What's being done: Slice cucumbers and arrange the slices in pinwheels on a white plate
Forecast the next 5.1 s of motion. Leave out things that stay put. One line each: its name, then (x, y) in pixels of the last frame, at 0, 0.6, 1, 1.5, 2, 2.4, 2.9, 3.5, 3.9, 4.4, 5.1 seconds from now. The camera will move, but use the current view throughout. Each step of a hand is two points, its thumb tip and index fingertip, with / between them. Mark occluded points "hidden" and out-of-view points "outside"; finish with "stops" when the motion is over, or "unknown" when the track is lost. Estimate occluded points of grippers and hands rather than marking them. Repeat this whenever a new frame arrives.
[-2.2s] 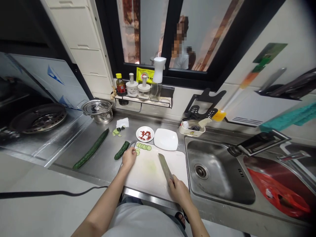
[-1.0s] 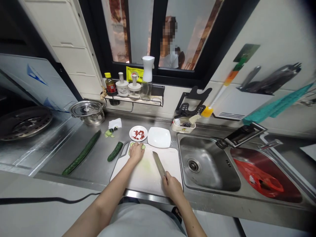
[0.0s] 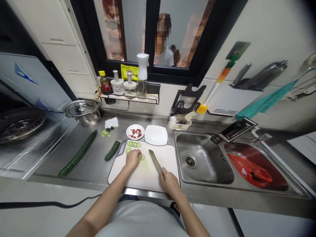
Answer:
kitchen knife: (156, 163) (153, 170) (152, 169) (151, 168) (150, 166) stops
right hand: (162, 172)/(161, 173) (161, 178)/(161, 180) (161, 178)/(159, 177) (161, 177)/(158, 175) (160, 174)/(157, 173) (160, 173)/(156, 172) (160, 172)/(156, 171) (160, 169)/(157, 169) (162, 172)/(158, 171) stops

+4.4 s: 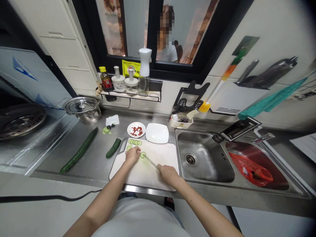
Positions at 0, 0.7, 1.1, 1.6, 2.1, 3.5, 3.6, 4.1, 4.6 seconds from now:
kitchen knife: (153, 163) (152, 163) (160, 162) (160, 164) (159, 163) (162, 162) (162, 162) (161, 162) (155, 168)
thin cucumber slice: (143, 155) (143, 155) (144, 155) (141, 155) (130, 151) hidden hidden hidden hidden
thin cucumber slice: (140, 143) (140, 143) (140, 143) (140, 143) (140, 143) (140, 143) (140, 143) (143, 152) (142, 154)
left hand: (139, 153)/(140, 151) (139, 152)/(140, 151) (141, 154)/(142, 153) (139, 154)/(139, 154) (127, 151)/(128, 150) (139, 143)/(140, 141) (139, 142)/(140, 141) (141, 150)/(141, 150) (139, 151)/(139, 150)
right hand: (164, 172)/(160, 170) (162, 171)/(159, 169) (166, 171)/(165, 172) (166, 173)/(165, 174) (165, 172)/(164, 174) (167, 172)/(166, 176) (168, 173)/(167, 177) (167, 173)/(166, 176) (163, 178)/(162, 180)

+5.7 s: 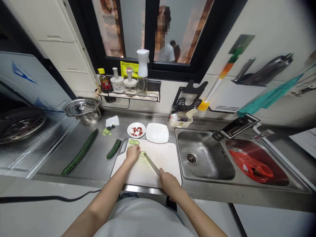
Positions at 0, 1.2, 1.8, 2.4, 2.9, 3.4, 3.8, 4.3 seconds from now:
kitchen knife: (153, 165) (151, 163) (151, 162) (152, 162) (154, 167) (162, 166) (164, 165) (162, 164)
left hand: (139, 151)/(139, 150) (139, 151)/(139, 150) (140, 151)/(139, 150) (140, 151)/(139, 150) (140, 151)/(139, 150) (140, 152)/(140, 152) (141, 154)/(142, 154) (141, 156)/(140, 158)
right hand: (163, 177)/(160, 174) (163, 174)/(158, 171) (164, 172)/(159, 170) (164, 172)/(159, 170) (168, 179)/(163, 176) (171, 177)/(169, 177) (171, 176)/(169, 176) (169, 175)/(168, 176)

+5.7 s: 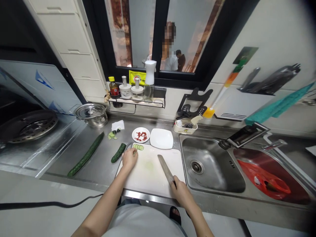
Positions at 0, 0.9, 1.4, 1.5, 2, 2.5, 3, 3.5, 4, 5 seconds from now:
kitchen knife: (166, 170) (166, 171) (166, 170) (165, 170) (159, 175) (158, 174) (156, 171) stops
thin cucumber slice: (141, 147) (142, 148) (148, 158) stops
left hand: (136, 153)/(136, 151) (140, 148)/(141, 146) (146, 156)/(147, 154) (146, 158)/(147, 156) (144, 156)/(145, 155) stops
right hand: (173, 181)/(171, 182) (173, 182)/(171, 182) (173, 182)/(171, 183) (173, 182)/(171, 183) (168, 187)/(166, 188) (168, 187)/(165, 187) (166, 185)/(162, 181) (164, 183)/(161, 179) (165, 183)/(161, 180) (168, 181)/(163, 178)

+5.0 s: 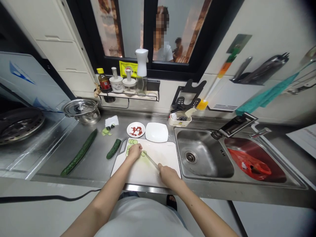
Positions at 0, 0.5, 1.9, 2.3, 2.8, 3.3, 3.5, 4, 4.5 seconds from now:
kitchen knife: (153, 162) (153, 162) (161, 162) stops
thin cucumber slice: (144, 153) (144, 153) (137, 157) (129, 157) (128, 157) hidden hidden hidden hidden
thin cucumber slice: (135, 142) (135, 142) (135, 142) (135, 142) (135, 142) (135, 142) (135, 142) (138, 146) (143, 156)
left hand: (140, 150)/(141, 149) (140, 150)/(141, 149) (135, 157)/(136, 156) (127, 156)/(127, 155) (124, 157)/(126, 156) (134, 144)/(133, 141) (135, 142)/(134, 140) (136, 145)/(137, 143) (144, 151)/(147, 151)
right hand: (164, 172)/(159, 170) (164, 173)/(160, 170) (166, 172)/(166, 173) stops

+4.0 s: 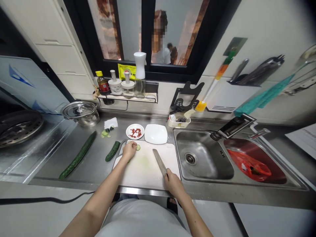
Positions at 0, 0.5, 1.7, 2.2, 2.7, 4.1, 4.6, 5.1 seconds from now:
kitchen knife: (160, 163) (160, 164) (153, 170) (153, 169) (152, 167) stops
thin cucumber slice: (138, 147) (143, 158) stops
left hand: (135, 147)/(137, 145) (143, 153)/(146, 153) (140, 154)/(139, 153) stops
right hand: (166, 174)/(165, 174) (166, 174)/(165, 175) (163, 180)/(161, 180) (164, 180)/(161, 178) (162, 178)/(160, 176) (161, 176)/(158, 174) (162, 174)/(158, 172) (164, 175)/(160, 173)

